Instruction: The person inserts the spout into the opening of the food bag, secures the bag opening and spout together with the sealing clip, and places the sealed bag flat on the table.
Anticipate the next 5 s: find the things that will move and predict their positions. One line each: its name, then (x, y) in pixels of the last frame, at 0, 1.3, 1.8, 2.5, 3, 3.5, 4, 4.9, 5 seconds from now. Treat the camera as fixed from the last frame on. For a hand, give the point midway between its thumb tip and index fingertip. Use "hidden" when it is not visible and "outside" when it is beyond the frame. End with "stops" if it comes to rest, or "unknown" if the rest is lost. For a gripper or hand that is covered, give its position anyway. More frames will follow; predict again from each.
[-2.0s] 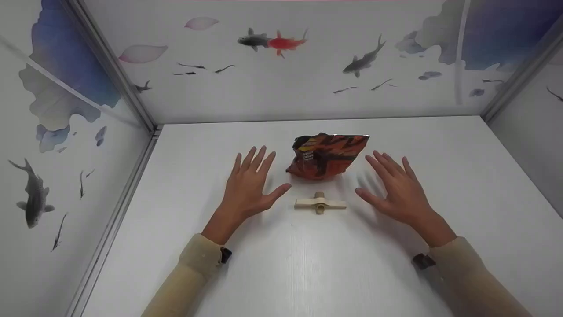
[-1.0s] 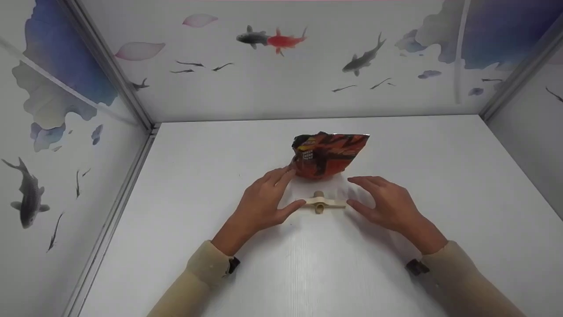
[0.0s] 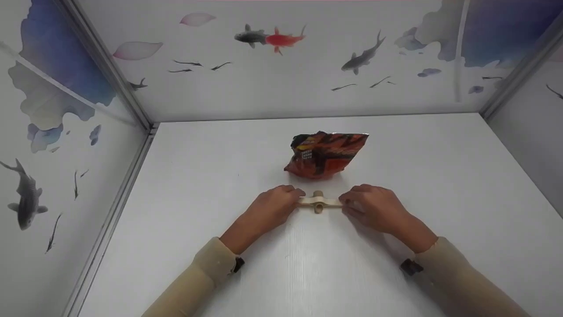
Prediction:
beige capped spout: (318, 202) (318, 188) (315, 187) (312, 187) (314, 189) (310, 186) (310, 184) (306, 180) (306, 179)
left hand: (305, 200) (312, 193) (322, 191) (321, 191) (322, 194) (317, 189) (318, 185) (314, 182) (313, 181)
right hand: (347, 207) (345, 195) (342, 197) (337, 195) (335, 196) (337, 196) (336, 205) (344, 207) (344, 207)

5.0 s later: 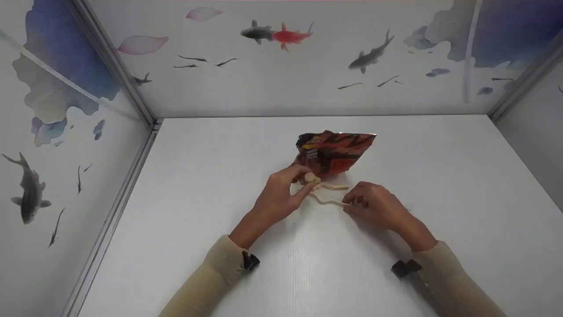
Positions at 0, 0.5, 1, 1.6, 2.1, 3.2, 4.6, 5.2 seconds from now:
beige capped spout: (311, 179) (301, 163) (294, 139) (298, 135) (298, 135) (304, 138) (307, 140) (308, 141)
left hand: (318, 181) (309, 163) (299, 139) (305, 134) (305, 133) (309, 136) (298, 158) (307, 188)
right hand: (348, 207) (347, 207) (346, 201) (347, 178) (339, 146) (322, 140) stops

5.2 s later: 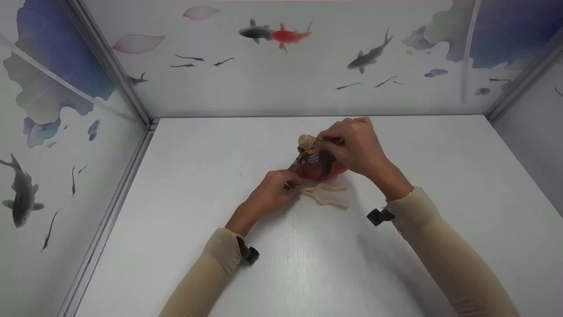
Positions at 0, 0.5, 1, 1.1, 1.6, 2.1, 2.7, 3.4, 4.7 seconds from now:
cream plastic sealing clip: (322, 195) (322, 195) (313, 192) (309, 192) (287, 180) (274, 165) (286, 157) (293, 152) (305, 154)
left hand: (306, 189) (308, 191) (299, 188) (296, 188) (272, 181) (260, 171) (272, 163) (281, 158) (297, 152)

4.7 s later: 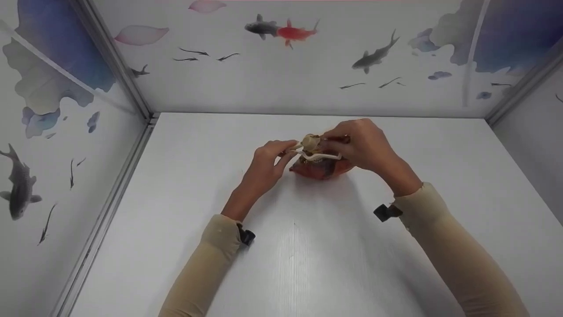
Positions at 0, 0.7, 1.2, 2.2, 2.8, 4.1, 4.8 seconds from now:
left hand: (301, 150) (303, 150) (305, 150) (316, 144) stops

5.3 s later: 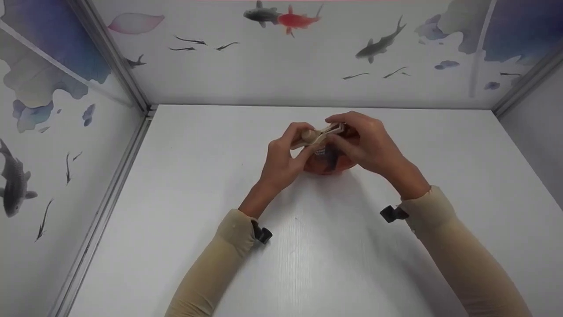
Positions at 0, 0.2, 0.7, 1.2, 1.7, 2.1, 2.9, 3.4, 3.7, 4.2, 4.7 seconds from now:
right hand: (331, 133) (332, 131) (337, 131) (336, 132) (337, 133) (336, 133) (336, 132) (337, 131) (340, 134) (364, 142) (362, 152)

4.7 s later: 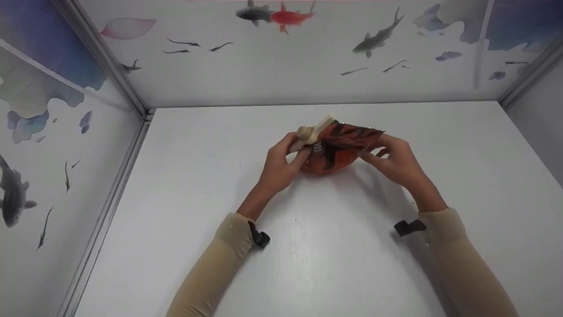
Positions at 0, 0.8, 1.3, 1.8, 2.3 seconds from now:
orange and black snack bag: (335, 146) (335, 146) (331, 151) (326, 155) (325, 155)
cream plastic sealing clip: (312, 135) (311, 131) (305, 129) (299, 136) (297, 139)
left hand: (314, 144) (313, 146) (308, 143) (301, 146) (300, 148)
right hand: (361, 150) (361, 150) (358, 156) (353, 158) (353, 160)

